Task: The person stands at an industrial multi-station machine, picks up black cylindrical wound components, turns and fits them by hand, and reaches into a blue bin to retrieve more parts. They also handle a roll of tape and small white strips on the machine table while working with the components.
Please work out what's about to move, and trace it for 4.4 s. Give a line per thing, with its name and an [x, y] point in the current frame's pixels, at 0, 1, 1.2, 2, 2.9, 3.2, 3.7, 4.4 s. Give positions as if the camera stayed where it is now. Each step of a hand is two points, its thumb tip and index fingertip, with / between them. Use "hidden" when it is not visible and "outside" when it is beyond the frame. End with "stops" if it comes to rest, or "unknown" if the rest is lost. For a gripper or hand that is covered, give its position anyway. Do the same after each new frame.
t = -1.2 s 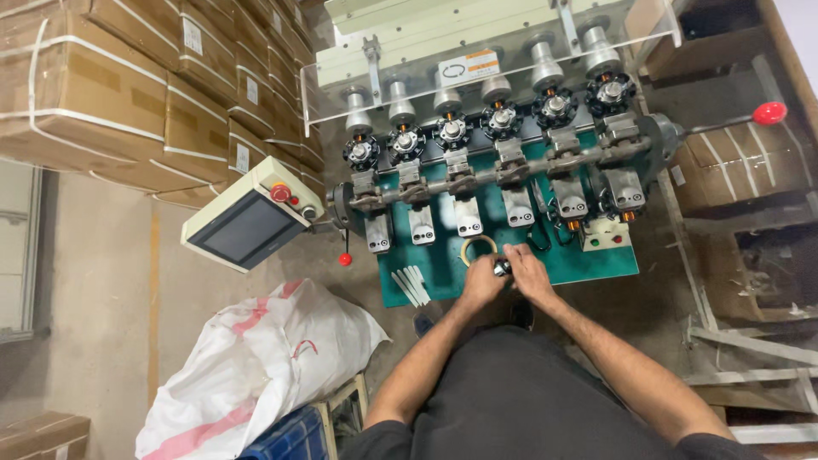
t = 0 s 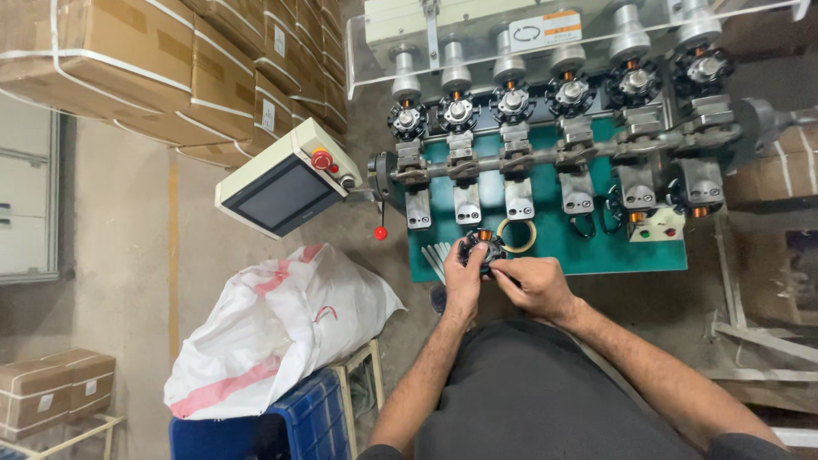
black stator with copper winding: [479, 252] [440, 289] [465, 286] [473, 279] [474, 246] stops
black stator with copper winding: [631, 213] [631, 213] [631, 213] [631, 213] [644, 218] [604, 242] [496, 253] [476, 251]
small white strip: hidden [454, 281] [473, 273] hidden hidden hidden hidden hidden
left hand: [480, 243]/[482, 240] [445, 291]/[434, 272] [461, 280]/[464, 265] [476, 267]/[481, 263] [631, 167]/[637, 163] [621, 249]/[602, 222] [501, 244]/[498, 240] [469, 247]/[475, 242]
right hand: [497, 272]/[494, 264] [464, 283]/[475, 289] [490, 277]/[494, 281] [474, 268]/[481, 263] [673, 173]/[639, 194] [612, 211]/[602, 232] [535, 255]/[529, 252] [485, 265]/[483, 256]

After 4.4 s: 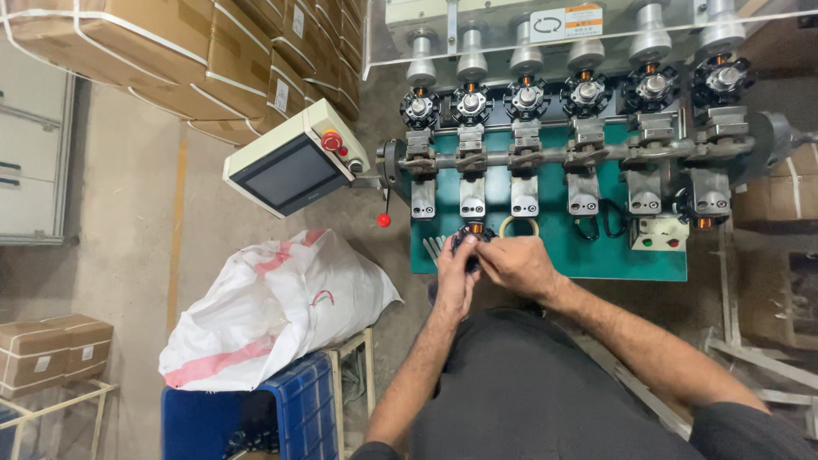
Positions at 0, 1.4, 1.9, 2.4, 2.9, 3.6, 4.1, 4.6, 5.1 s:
black stator with copper winding: [472, 243] [464, 276] [481, 305] [474, 240] stops
black stator with copper winding: [700, 221] [700, 221] [700, 221] [700, 221] [700, 221] [700, 225] [666, 237] [555, 255] [505, 270]
small white strip: hidden [472, 270] [484, 300] hidden hidden hidden hidden hidden hidden
left hand: [466, 239]/[472, 235] [451, 270]/[473, 259] [485, 298]/[500, 276] [465, 239]/[466, 236] [644, 228]/[645, 229] [702, 170]/[693, 171] [696, 203]/[672, 182] [569, 255]/[566, 243] [492, 247]/[509, 252]
right hand: [479, 257]/[478, 248] [482, 260]/[489, 261] [489, 298]/[493, 289] [489, 235]/[487, 230] [749, 232]/[741, 225] [790, 188]/[724, 207] [714, 200]/[680, 216] [582, 239]/[577, 243] [515, 243]/[509, 235]

